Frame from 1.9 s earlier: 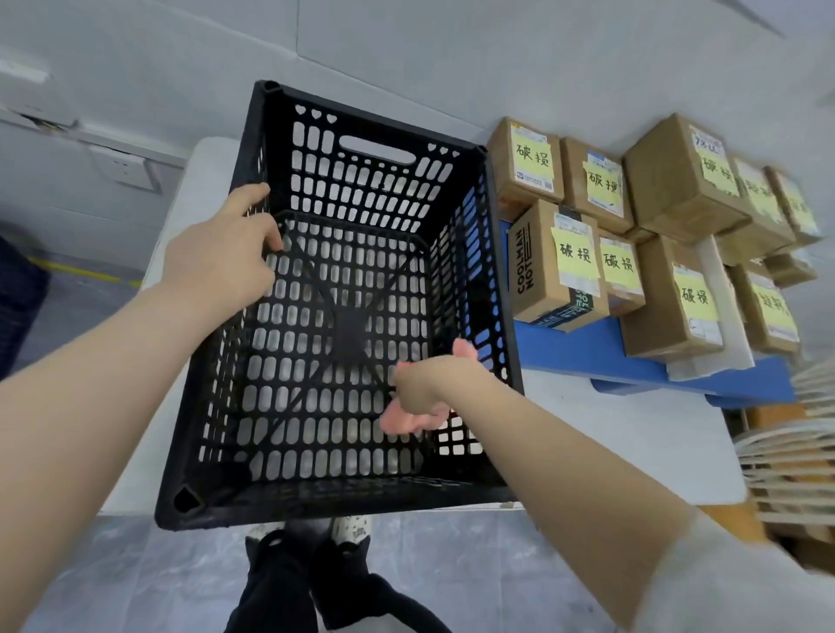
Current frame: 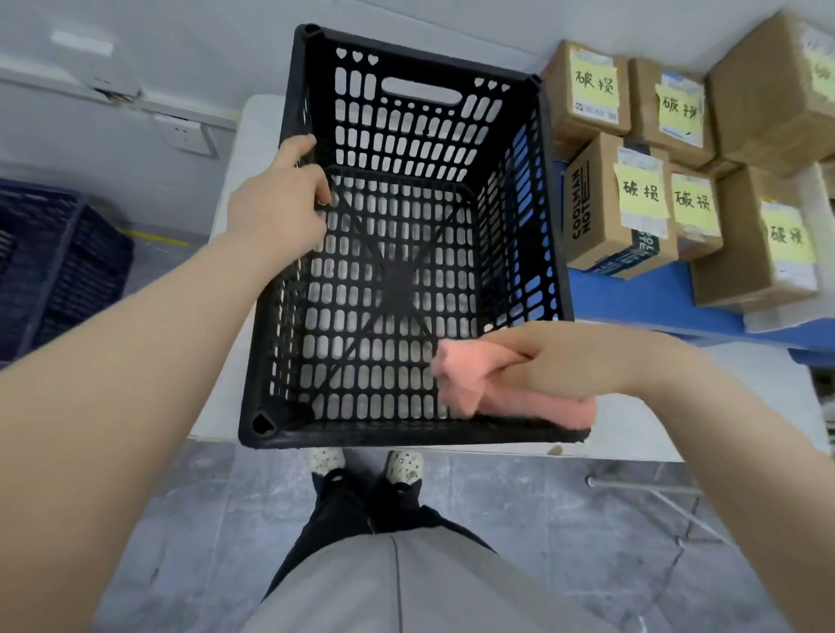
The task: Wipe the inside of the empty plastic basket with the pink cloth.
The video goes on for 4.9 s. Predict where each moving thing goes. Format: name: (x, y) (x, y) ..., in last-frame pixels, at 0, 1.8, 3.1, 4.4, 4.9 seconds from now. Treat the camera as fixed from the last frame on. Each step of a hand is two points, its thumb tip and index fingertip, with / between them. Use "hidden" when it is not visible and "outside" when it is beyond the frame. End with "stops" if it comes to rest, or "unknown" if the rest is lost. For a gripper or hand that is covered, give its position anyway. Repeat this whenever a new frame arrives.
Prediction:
pink cloth: (493, 382) (446, 385) (349, 408) (359, 409) (417, 405)
right hand: (470, 389)/(470, 397) (417, 372)/(426, 379) (336, 417)/(326, 434) (332, 410)/(343, 422) unknown

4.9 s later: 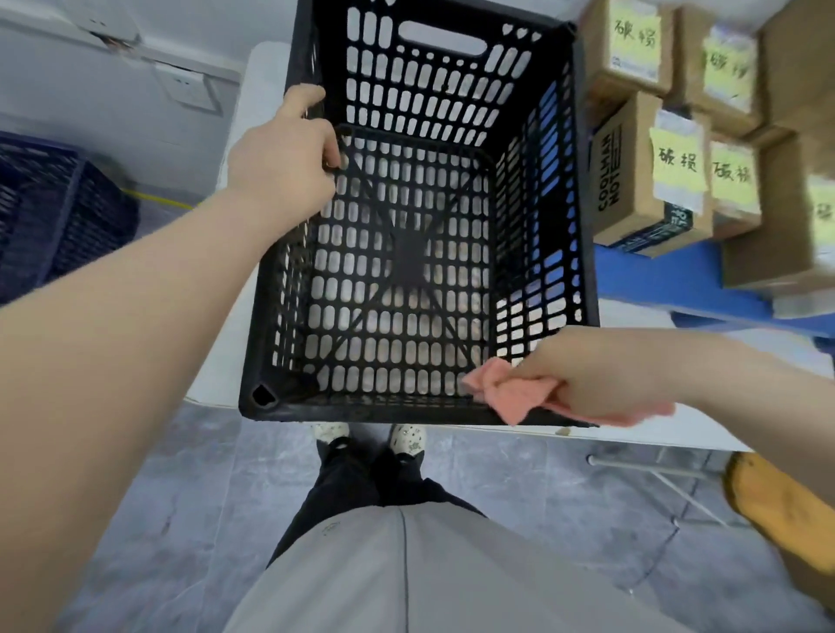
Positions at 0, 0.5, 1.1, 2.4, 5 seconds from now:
pink cloth: (425, 380) (491, 378) (468, 386) (412, 372) (317, 316)
left hand: (304, 170)/(327, 160) (299, 167)/(326, 158) (302, 168)/(327, 160) (306, 172)/(328, 164) (295, 116)/(285, 60)

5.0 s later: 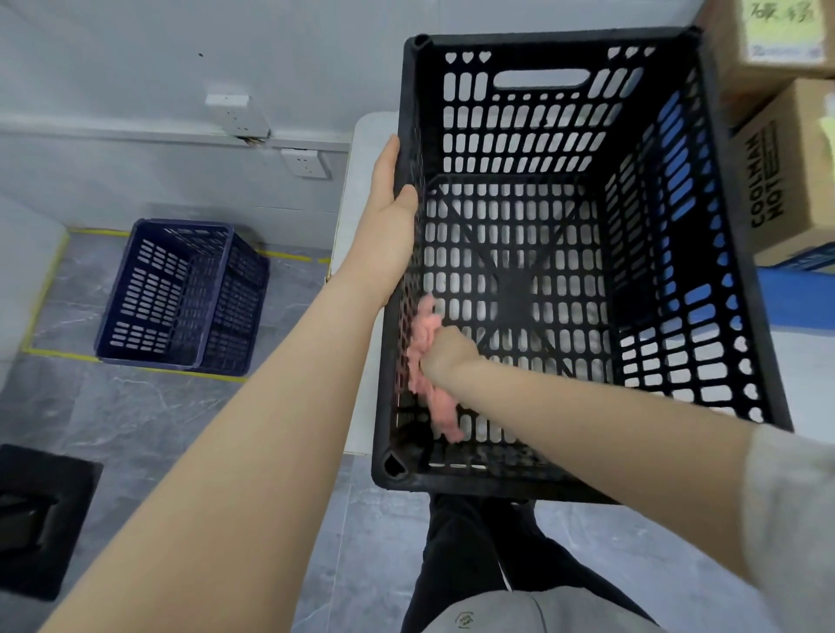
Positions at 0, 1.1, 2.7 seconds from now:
pink cloth: (428, 365) (447, 130) (446, 241)
right hand: (421, 356)/(425, 339) (450, 135)/(446, 110) (427, 255)/(435, 229)

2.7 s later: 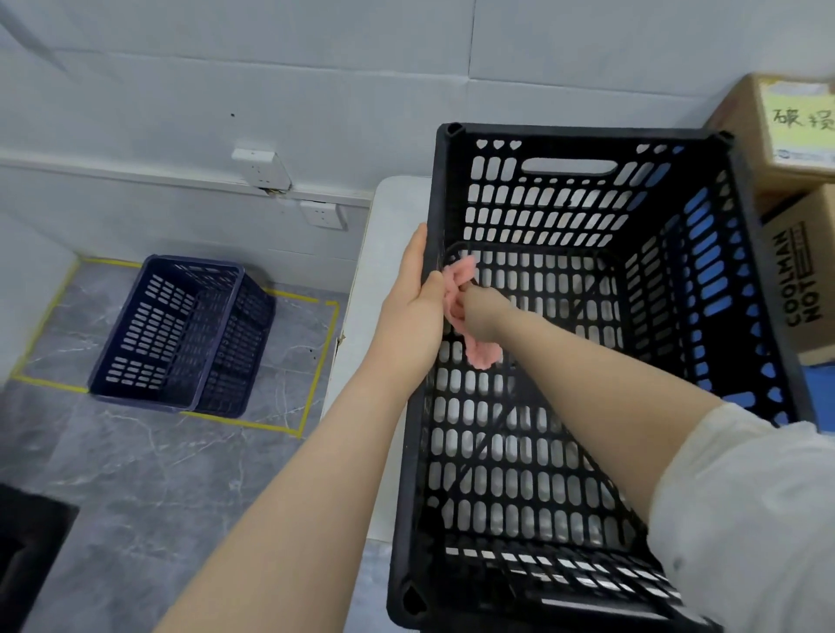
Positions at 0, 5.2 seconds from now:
pink cloth: (465, 311) (438, 502)
left hand: (434, 275)/(428, 221) (423, 268)/(459, 265)
right hand: (445, 325)/(453, 297) (457, 514)/(455, 520)

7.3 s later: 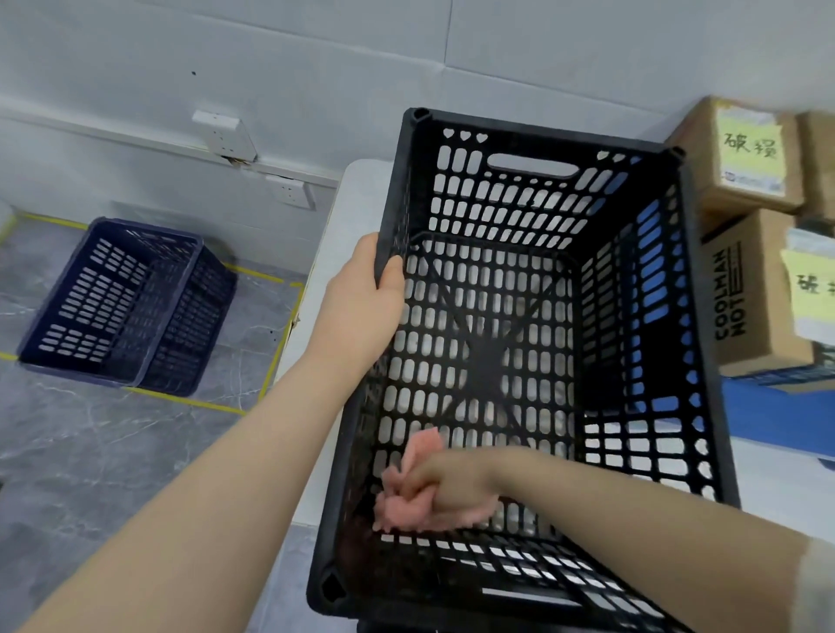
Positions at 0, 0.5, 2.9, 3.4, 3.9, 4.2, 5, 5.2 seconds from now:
pink cloth: (420, 493) (468, 258) hidden (561, 532) (446, 239) (445, 245) (421, 385) (447, 223)
right hand: (421, 499)/(401, 504) (478, 273)/(461, 239) unknown

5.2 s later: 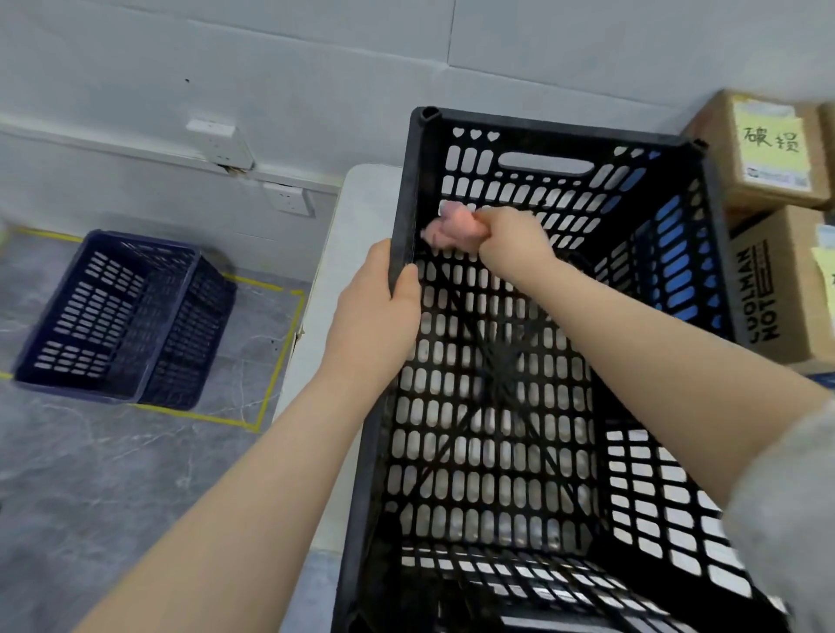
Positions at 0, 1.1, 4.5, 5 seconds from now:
pink cloth: (457, 228) (499, 387) hidden hidden
right hand: (491, 242)/(465, 225) (525, 357)/(498, 362) unknown

